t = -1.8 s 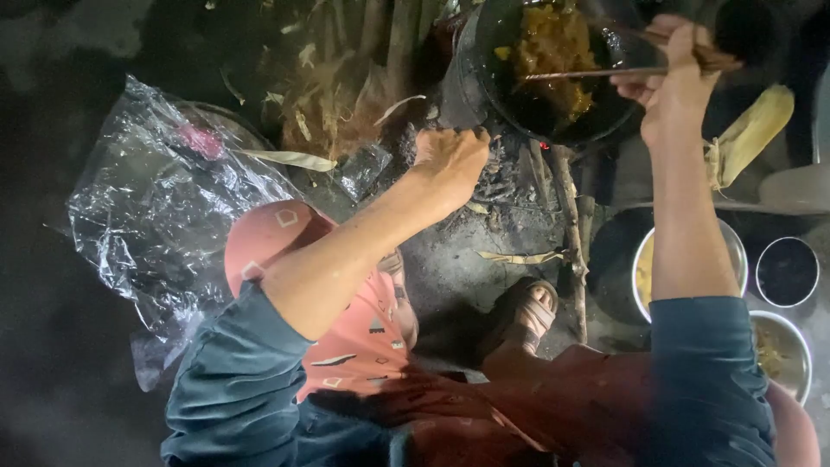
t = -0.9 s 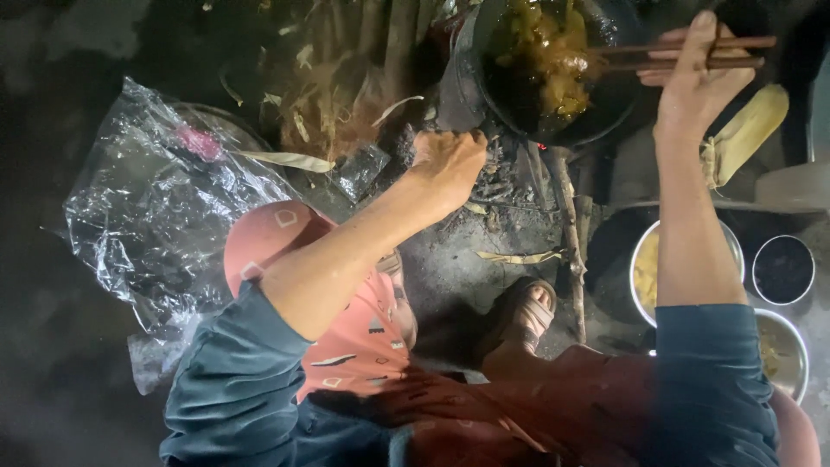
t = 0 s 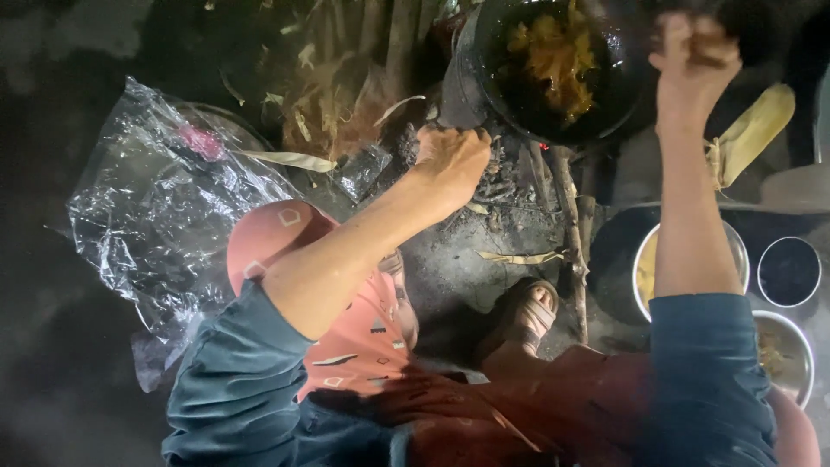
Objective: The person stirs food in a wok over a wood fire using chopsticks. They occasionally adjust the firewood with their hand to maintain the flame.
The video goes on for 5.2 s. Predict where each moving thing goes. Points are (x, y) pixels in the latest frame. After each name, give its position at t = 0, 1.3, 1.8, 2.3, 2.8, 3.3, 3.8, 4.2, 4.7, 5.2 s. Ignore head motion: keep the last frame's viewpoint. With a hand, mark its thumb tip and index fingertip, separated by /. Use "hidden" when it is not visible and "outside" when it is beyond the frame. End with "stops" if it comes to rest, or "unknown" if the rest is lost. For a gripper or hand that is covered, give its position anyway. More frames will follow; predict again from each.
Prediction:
pair of wooden chopsticks: (664, 39) (703, 74) (687, 54) (677, 73) (636, 64) (624, 53) (703, 63) (687, 86) (666, 64) (666, 62)
left hand: (454, 173)/(469, 140) (460, 172)/(474, 119) (471, 178)/(478, 120) (458, 177)/(479, 126) (444, 170)/(476, 132) (447, 164)/(478, 137) (442, 163)/(478, 132) (436, 171)/(461, 136) stops
right hand: (677, 14)/(666, 19) (733, 36)/(716, 50) (732, 27)/(698, 29) (718, 34)/(691, 45) (672, 30)/(650, 40) (659, 27)/(635, 35) (758, 34)/(717, 45) (720, 56)/(704, 53) (718, 37)/(709, 17) (700, 39)/(698, 13)

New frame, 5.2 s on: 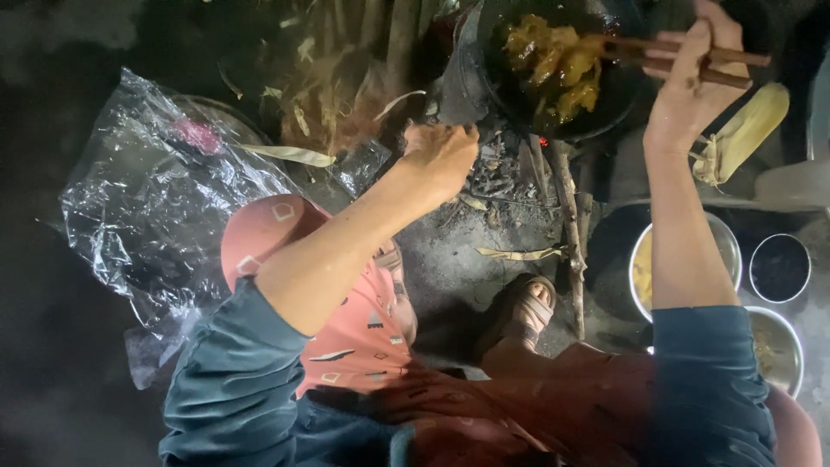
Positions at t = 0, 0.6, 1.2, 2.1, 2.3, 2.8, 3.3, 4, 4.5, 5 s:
pair of wooden chopsticks: (668, 56) (707, 53) (620, 67) (656, 79) (728, 68) (681, 80) (688, 69) (631, 68) (604, 85) (594, 54)
golden fried food pieces: (554, 62) (549, 58) (541, 56) (549, 53) (551, 54) (548, 49) (552, 45) (548, 49) (547, 49) (540, 51)
right hand: (702, 33)/(700, 7) (751, 25)/(736, 15) (631, 37)/(620, 29) (655, 49)/(646, 57) (749, 33)/(723, 44) (685, 55)/(685, 54) (717, 40)/(706, 50) (638, 41)/(627, 47) (597, 70)/(586, 75) (592, 33)/(579, 39)

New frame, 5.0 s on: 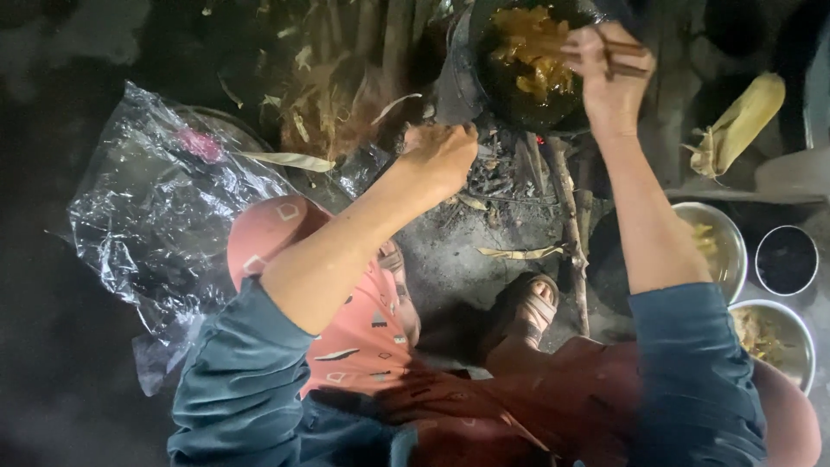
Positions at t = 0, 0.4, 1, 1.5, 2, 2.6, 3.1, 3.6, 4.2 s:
pair of wooden chopsticks: (586, 51) (619, 23) (644, 62) (643, 49) (649, 53) (618, 40) (650, 22) (670, 23) (664, 62)
golden fried food pieces: (533, 49) (549, 50) (553, 49) (549, 52) (549, 49) (545, 59) (552, 60) (556, 66) (553, 67)
left hand: (439, 166)/(466, 128) (443, 164)/(468, 127) (445, 169)/(465, 124) (441, 163)/(467, 131) (452, 163)/(467, 128) (441, 167)/(464, 128) (441, 165)/(468, 126) (439, 166)/(467, 129) (460, 184)/(455, 126)
right hand: (584, 30)/(572, 37) outside/(625, 4) (674, 38)/(662, 23) (659, 17)/(650, 8) (679, 26)/(669, 10) (666, 10)/outside outside (697, 0)/outside (707, 33)/(699, 27)

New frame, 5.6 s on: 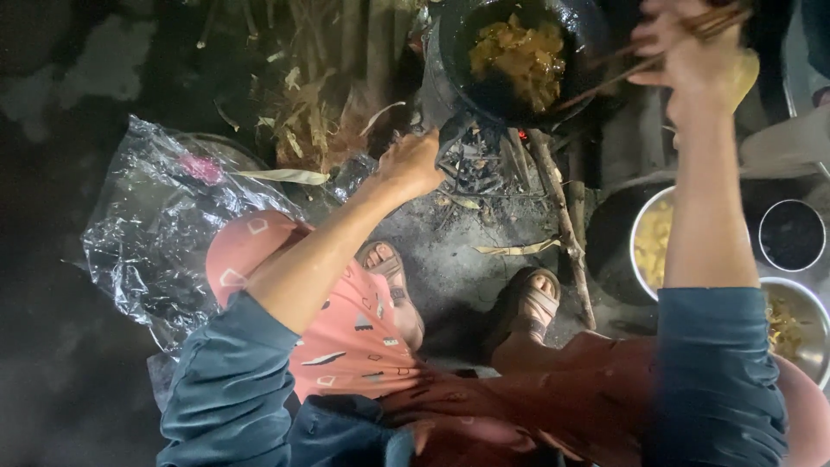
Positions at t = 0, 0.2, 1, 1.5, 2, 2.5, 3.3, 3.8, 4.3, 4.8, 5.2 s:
pair of wooden chopsticks: (655, 51) (622, 57) (609, 70) (654, 45) (632, 39) (637, 36) (618, 63) (591, 53) (624, 63) (587, 54) (619, 29)
right hand: (665, 21)/(655, 11) (645, 21)/(634, 10) (652, 51)/(643, 31) (696, 28)/(695, 8) (651, 7)/outside (664, 3)/outside (658, 46)/(654, 23) (593, 22)/(590, 14) (658, 23)/(644, 21) (607, 29)/(596, 11) outside

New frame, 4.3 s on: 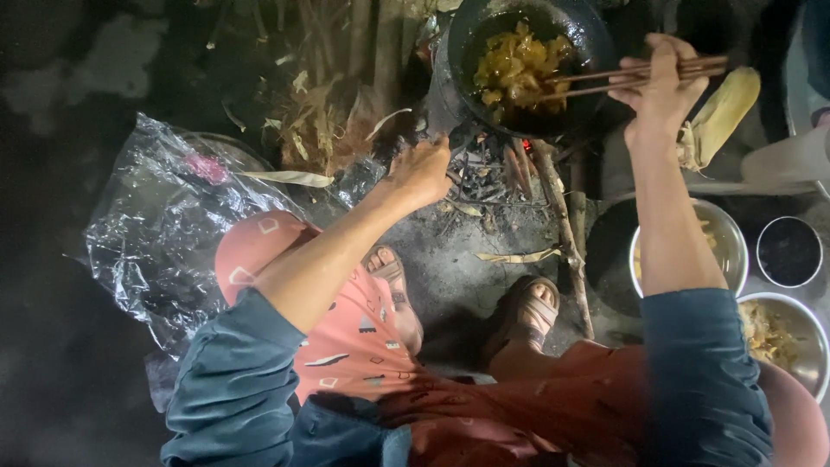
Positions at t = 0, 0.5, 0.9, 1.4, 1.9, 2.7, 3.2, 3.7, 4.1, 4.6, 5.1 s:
pair of wooden chopsticks: (629, 78) (593, 68) (625, 45) (675, 66) (622, 55) (621, 64) (642, 60) (622, 75) (623, 65) (568, 73) (606, 50)
right hand: (663, 41)/(649, 38) (613, 44)/(603, 26) (653, 15)/outside (690, 33)/(677, 22) (659, 22)/(650, 11) (625, 35)/(616, 40) (658, 24)/(644, 30) (648, 45)/(636, 34) (655, 39)/(651, 29) (574, 55)/(563, 48) (612, 27)/(600, 28)

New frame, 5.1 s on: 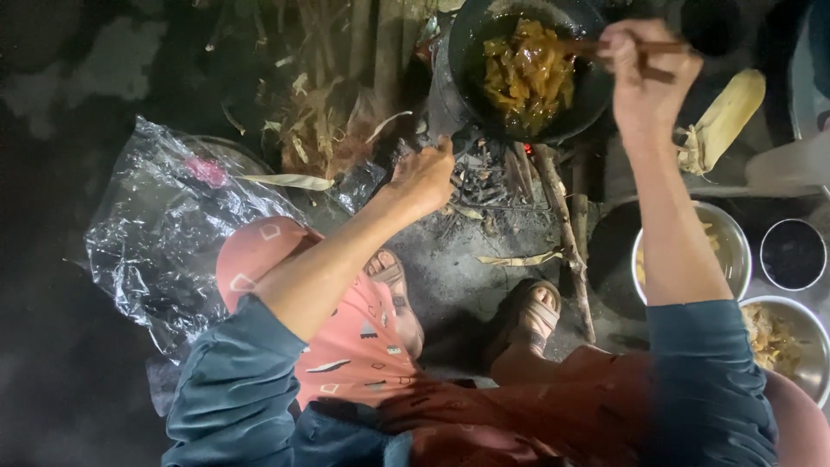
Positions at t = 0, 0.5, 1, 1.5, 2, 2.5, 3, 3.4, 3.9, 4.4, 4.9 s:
pair of wooden chopsticks: (612, 53) (603, 58) (592, 76) (648, 80) (597, 76) (672, 73) (676, 62) (659, 61) (658, 52) (633, 63) (674, 51)
left hand: (433, 186)/(445, 136) (443, 186)/(443, 136) (446, 189)/(443, 134) (447, 190)/(445, 128) (446, 189)/(448, 127) (446, 183)/(451, 159) (464, 156)/(456, 123) (465, 156)/(449, 116) (449, 179)/(458, 157) (458, 182)/(439, 146) (475, 157)/(445, 98)
right hand: (619, 30)/(606, 30) (613, 36)/(600, 43) (570, 51)/(562, 61) (666, 46)/(658, 39) (612, 49)/(601, 38) (686, 42)/(674, 36) (704, 27)/(725, 22) (689, 29)/(705, 31) (682, 27)/(734, 21) (659, 30)/(649, 27) (693, 17)/(695, 19)

